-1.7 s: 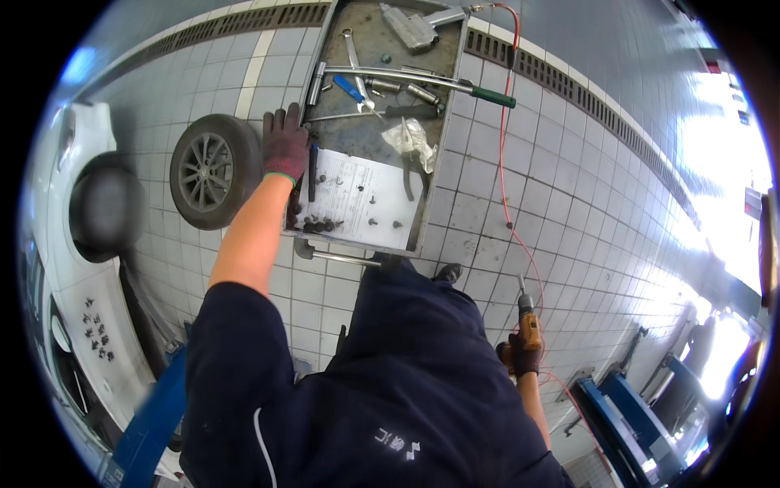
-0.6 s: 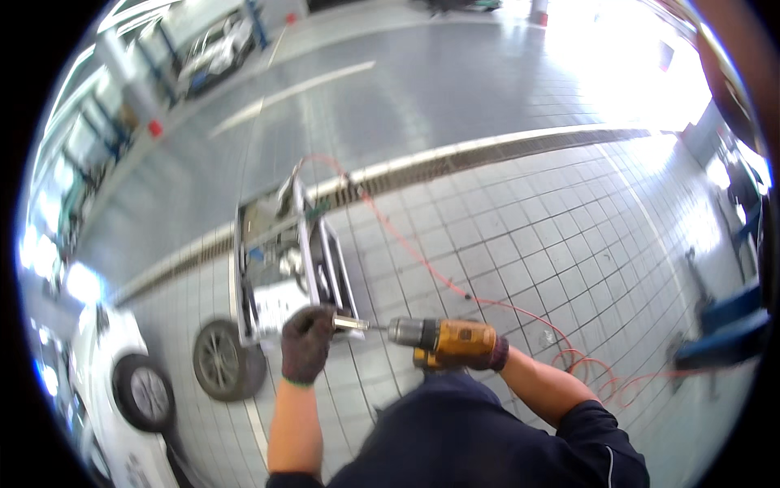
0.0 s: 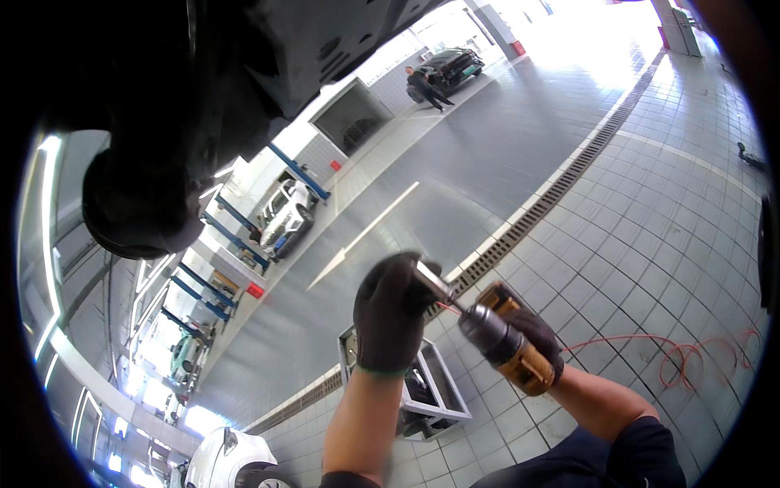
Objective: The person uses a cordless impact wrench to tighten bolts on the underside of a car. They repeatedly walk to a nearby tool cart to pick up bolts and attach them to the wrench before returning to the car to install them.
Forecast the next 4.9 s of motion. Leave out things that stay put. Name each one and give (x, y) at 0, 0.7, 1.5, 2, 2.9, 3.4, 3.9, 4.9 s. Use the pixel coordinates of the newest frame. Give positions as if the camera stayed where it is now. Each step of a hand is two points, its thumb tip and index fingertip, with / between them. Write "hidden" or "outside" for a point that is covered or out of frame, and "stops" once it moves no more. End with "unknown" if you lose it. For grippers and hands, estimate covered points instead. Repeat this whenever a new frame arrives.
yellow cordless impact wrench with socket: (507, 348) (480, 64) (449, 47) (444, 64) (443, 53) (432, 56) (462, 42) (518, 338)
bolt with washer: (414, 265) outside hidden hidden hidden hidden hidden hidden
left hand: (396, 266)/(411, 255) outside outside outside outside outside (406, 4)/(376, 3) (347, 391)/(345, 390)
right hand: (494, 359)/(496, 328) (479, 87)/(463, 49) (455, 57)/(435, 29) (436, 61)/(420, 47) (434, 55)/(421, 47) (429, 51)/(412, 39) (448, 84)/(441, 62) (518, 352)/(525, 344)

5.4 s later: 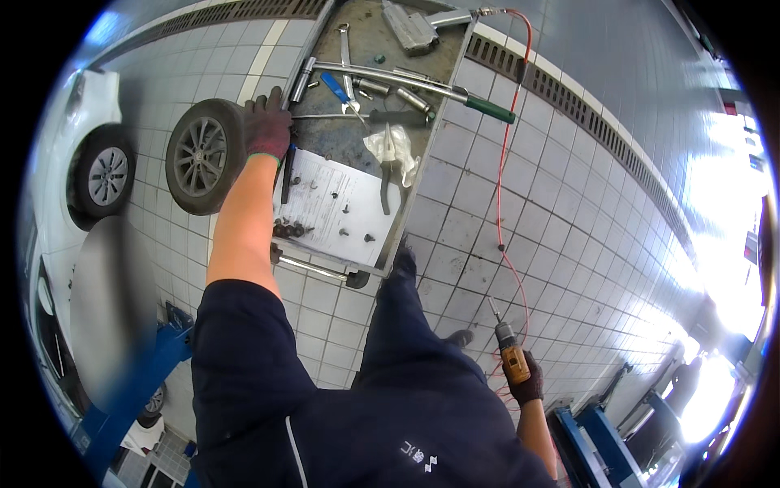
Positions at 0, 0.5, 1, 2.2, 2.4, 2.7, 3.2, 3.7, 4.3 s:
yellow cordless impact wrench with socket: (512, 355) (504, 386) (525, 475) (652, 465) (669, 471) (687, 474) hidden hidden hidden
bolt with washer: hidden hidden (563, 455) (675, 473) hidden hidden hidden hidden hidden
left hand: (286, 122)/(282, 118) (442, 295)/(435, 295) (560, 460)/(561, 454) (674, 475)/(678, 471) unknown
right hand: (507, 366)/(513, 355) (500, 395)/(509, 384) (519, 475)/(532, 468) (649, 467)/(656, 462) (668, 472)/(674, 470) unknown

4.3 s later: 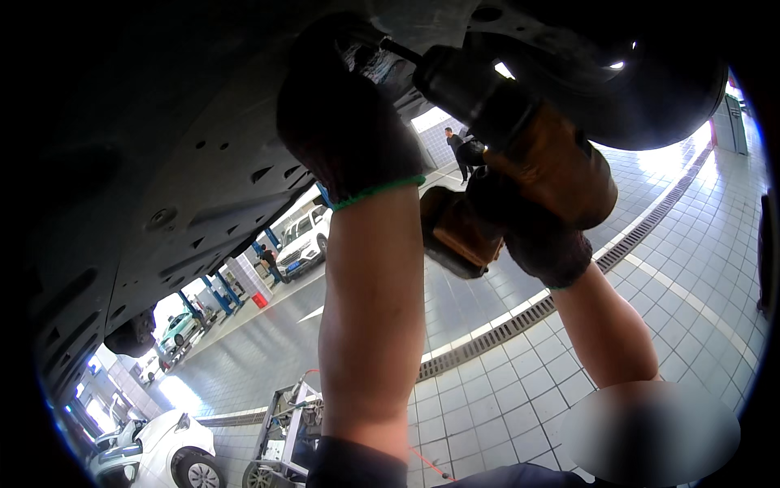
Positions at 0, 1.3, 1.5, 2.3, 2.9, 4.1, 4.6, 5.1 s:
yellow cordless impact wrench with socket: (518, 140) (476, 181) (442, 198) (454, 179) (487, 336) (421, 467) (343, 433) (336, 445)
left hand: (371, 53)/(331, 26) (357, 63)/(364, 50) (359, 70)/(361, 59) (367, 49)/(368, 56) (415, 330)/(411, 316) outside outside (262, 447)/(263, 447)
right hand: (486, 207)/(475, 164) (436, 229)/(437, 192) (426, 239)/(428, 200) (433, 213)/(424, 186) (477, 341)/(478, 327) (422, 478)/(431, 473) (344, 438)/(347, 432) (330, 453)/(340, 450)

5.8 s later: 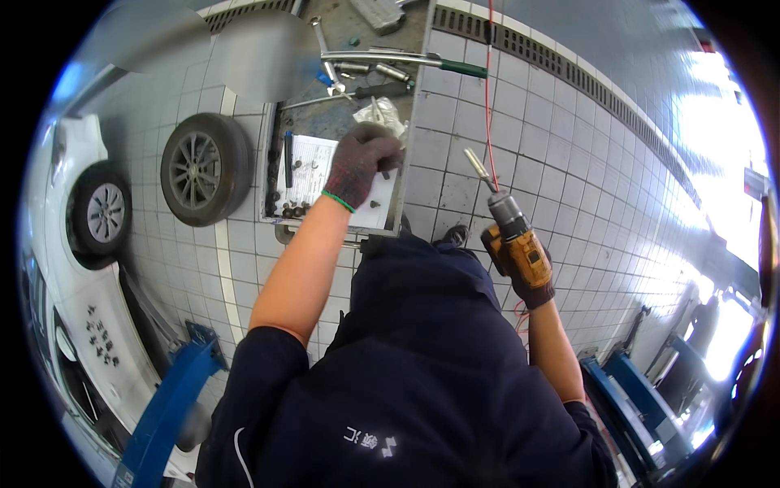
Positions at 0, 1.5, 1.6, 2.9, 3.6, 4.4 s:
yellow cordless impact wrench with socket: (518, 242) (715, 359) (720, 358) hidden hidden hidden
right hand: (498, 254)/(505, 237) (714, 362)/(723, 352) (720, 361)/(729, 351) unknown

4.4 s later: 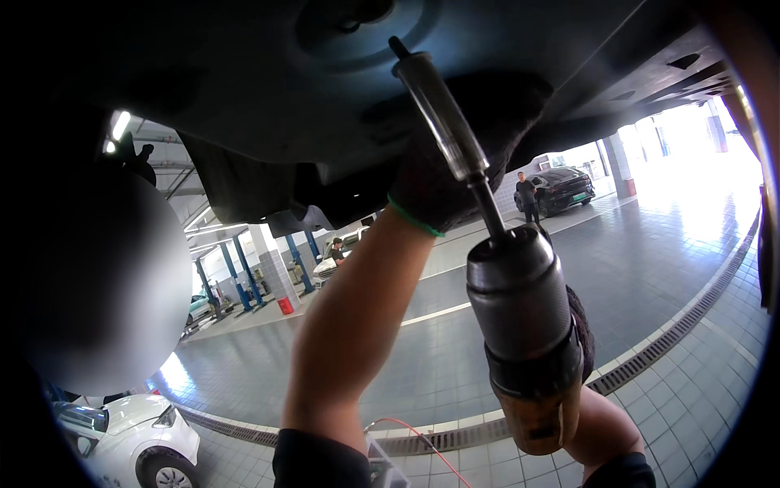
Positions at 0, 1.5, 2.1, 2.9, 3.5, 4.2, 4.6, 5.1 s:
yellow cordless impact wrench with socket: (531, 348) (527, 320) (529, 315) (515, 292) (596, 422) outside outside outside
small dark bolt: (399, 48) (421, 42) (423, 40) hidden hidden hidden hidden hidden
left hand: (516, 138)/(522, 100) (526, 105)/(523, 105) (526, 111)/(529, 108) (528, 125)/(539, 122) (464, 429)/(462, 419) outside outside outside
right hand: (535, 281)/(514, 261) (552, 322)/(526, 290) (550, 325)/(524, 289) (554, 304)/(534, 267) (561, 434)/(574, 418) outside outside outside

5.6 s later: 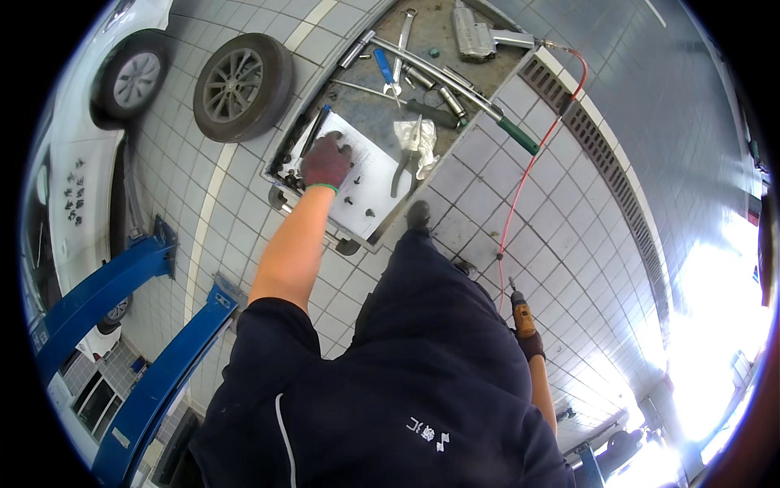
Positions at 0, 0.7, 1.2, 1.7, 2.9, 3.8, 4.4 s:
yellow cordless impact wrench with socket: (522, 316) (525, 298) (541, 284) (559, 281) (535, 329) (607, 458) hidden
small dark bolt: hidden hidden hidden hidden (505, 224) (659, 471) hidden
left hand: (347, 147)/(336, 136) (317, 159)/(300, 146) (328, 185)/(318, 173) (301, 146)/(297, 139) (495, 217)/(503, 209) (660, 476)/(671, 469) unknown
right hand: (510, 331)/(520, 326) (513, 316)/(523, 313) (529, 303)/(540, 300) (550, 299)/(560, 290) (523, 329)/(538, 317) (605, 459)/(614, 454) unknown

